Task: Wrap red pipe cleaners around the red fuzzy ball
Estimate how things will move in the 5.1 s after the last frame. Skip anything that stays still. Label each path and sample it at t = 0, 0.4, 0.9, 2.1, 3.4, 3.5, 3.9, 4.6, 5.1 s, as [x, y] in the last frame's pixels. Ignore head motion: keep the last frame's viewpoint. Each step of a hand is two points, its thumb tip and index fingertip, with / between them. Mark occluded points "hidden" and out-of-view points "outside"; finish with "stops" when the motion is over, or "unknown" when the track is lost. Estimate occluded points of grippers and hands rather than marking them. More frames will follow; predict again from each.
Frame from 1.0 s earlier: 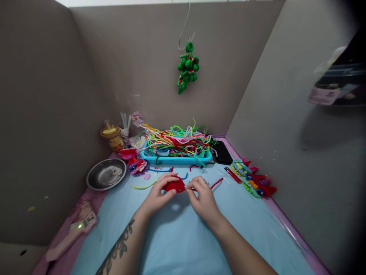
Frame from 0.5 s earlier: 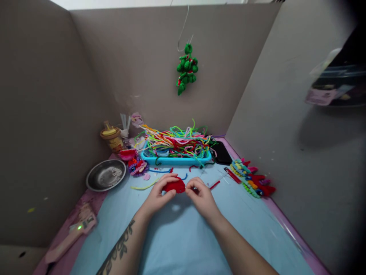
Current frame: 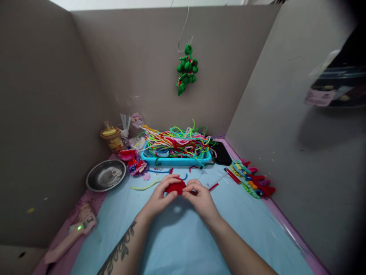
red fuzzy ball with pipe cleaner tail: [176, 187] [175, 183] [179, 180] [173, 179] [176, 178] stops
left hand: [177, 193]/[181, 183] [171, 185]/[166, 177] [174, 182]/[172, 174] [174, 183]/[172, 181] [177, 185]/[176, 182] stops
right hand: [182, 192]/[184, 194] [186, 187]/[187, 189] stops

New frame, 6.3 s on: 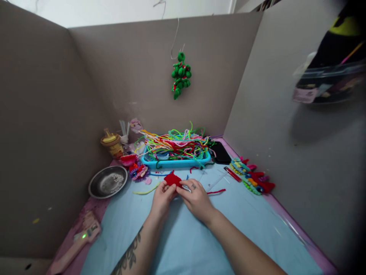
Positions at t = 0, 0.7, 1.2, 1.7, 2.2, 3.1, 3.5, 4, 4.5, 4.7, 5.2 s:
red fuzzy ball with pipe cleaner tail: [173, 180] [173, 179] [174, 179] [176, 180] [176, 181] [175, 184] [176, 183] [175, 180] [180, 179] [178, 180] [183, 176]
left hand: [176, 184]/[174, 182] [171, 182]/[165, 175] [174, 182]/[164, 175] [174, 183]/[164, 174] [176, 184]/[167, 177] [178, 185]/[166, 178] [180, 186]/[168, 178] [181, 187]/[164, 173] [182, 185]/[170, 174] [182, 185]/[168, 176] [179, 184]/[175, 181]
right hand: [183, 193]/[175, 189] [182, 193]/[179, 196] [183, 191]/[180, 192] [185, 191]/[181, 191] [185, 190]/[182, 186] [185, 189]/[180, 190] [185, 188]/[182, 190] [184, 185]/[188, 189] [187, 183]/[191, 182] [186, 184]/[191, 184] [191, 181]/[196, 181]

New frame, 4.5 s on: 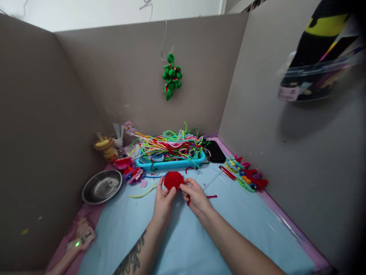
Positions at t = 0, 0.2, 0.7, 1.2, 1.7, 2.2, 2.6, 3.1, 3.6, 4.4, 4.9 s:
red fuzzy ball with pipe cleaner tail: [174, 181] [173, 182] [177, 178] [174, 182] [167, 180] [150, 176] [164, 178] [172, 180] [174, 182] [172, 182] [168, 181]
left hand: [175, 187]/[164, 176] [176, 187]/[163, 178] [174, 186]/[169, 183] [175, 187]/[175, 185] [169, 185]/[169, 188] [151, 178]/[152, 180] [161, 181]/[164, 180] [171, 185]/[173, 182] [172, 185]/[174, 183] [171, 185]/[173, 183] [171, 187]/[173, 186]
right hand: [181, 185]/[186, 183] [180, 186]/[186, 185] [185, 183]/[190, 182] [180, 185]/[186, 187] [176, 192]/[179, 190] [193, 184]/[190, 186] [189, 180]/[191, 179] [184, 182]/[188, 183] [183, 188]/[185, 189] [180, 187]/[183, 184] [175, 199]/[167, 199]

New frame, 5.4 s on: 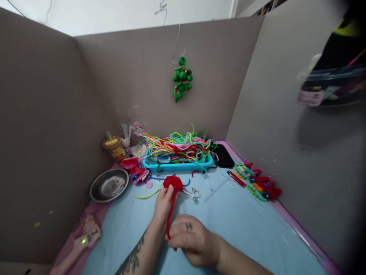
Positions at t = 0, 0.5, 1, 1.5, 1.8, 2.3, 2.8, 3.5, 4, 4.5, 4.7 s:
left hand: [173, 185]/[174, 184] [178, 188]/[180, 185] [179, 188]/[180, 185] [179, 189]/[180, 185] [178, 188]/[178, 186] [173, 186]/[175, 181] [180, 190]/[180, 184] [181, 191]/[182, 185] [183, 191]/[183, 188] [184, 192]/[184, 189] unknown
right hand: [181, 242]/[166, 245] [189, 191]/[186, 192] [190, 190]/[188, 193] [186, 195]/[180, 193] [186, 192]/[184, 193] [187, 190]/[187, 186] [186, 191]/[187, 188] [186, 190]/[186, 190] [187, 189]/[186, 196] [190, 188]/[193, 195] [192, 187]/[195, 195]

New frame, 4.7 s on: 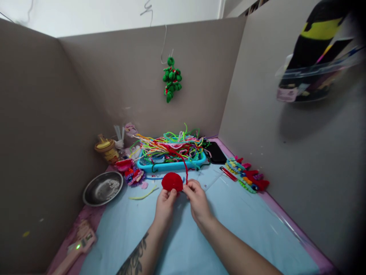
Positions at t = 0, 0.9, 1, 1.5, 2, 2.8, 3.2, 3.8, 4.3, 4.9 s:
red fuzzy ball with pipe cleaner tail: [172, 183] [176, 181] [176, 182] [177, 181] [171, 194] [165, 193] [166, 191] [172, 193] [175, 193] [172, 188]
right hand: [185, 185]/[188, 192] [183, 184]/[186, 180] [184, 184]/[187, 180] [183, 184]/[190, 181] [175, 202]/[174, 200] [184, 190]/[179, 183] [174, 201]/[168, 200] [183, 195]/[180, 192] [182, 191]/[185, 184] [179, 195]/[179, 187]

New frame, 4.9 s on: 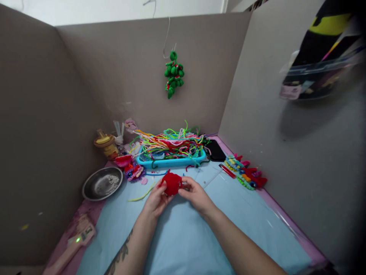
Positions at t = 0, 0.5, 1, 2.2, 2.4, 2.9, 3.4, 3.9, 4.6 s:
red fuzzy ball with pipe cleaner tail: [172, 184] [170, 180] [171, 180] [169, 180] [171, 180] [169, 179] [166, 179] [163, 179] [169, 179]
left hand: [168, 182]/[168, 175] [172, 184]/[159, 170] [168, 182]/[165, 174] [167, 183]/[163, 174] [171, 185]/[165, 174] [168, 183]/[162, 174] [166, 182]/[160, 173] [162, 180]/[157, 172] [166, 182]/[162, 174]
right hand: [179, 190]/[179, 182] [178, 186]/[178, 187] [181, 191]/[177, 192] [183, 184]/[183, 187] [184, 180]/[186, 182] [187, 177]/[189, 179] [194, 178]/[188, 168] [190, 177]/[188, 177] [185, 179]/[185, 179]

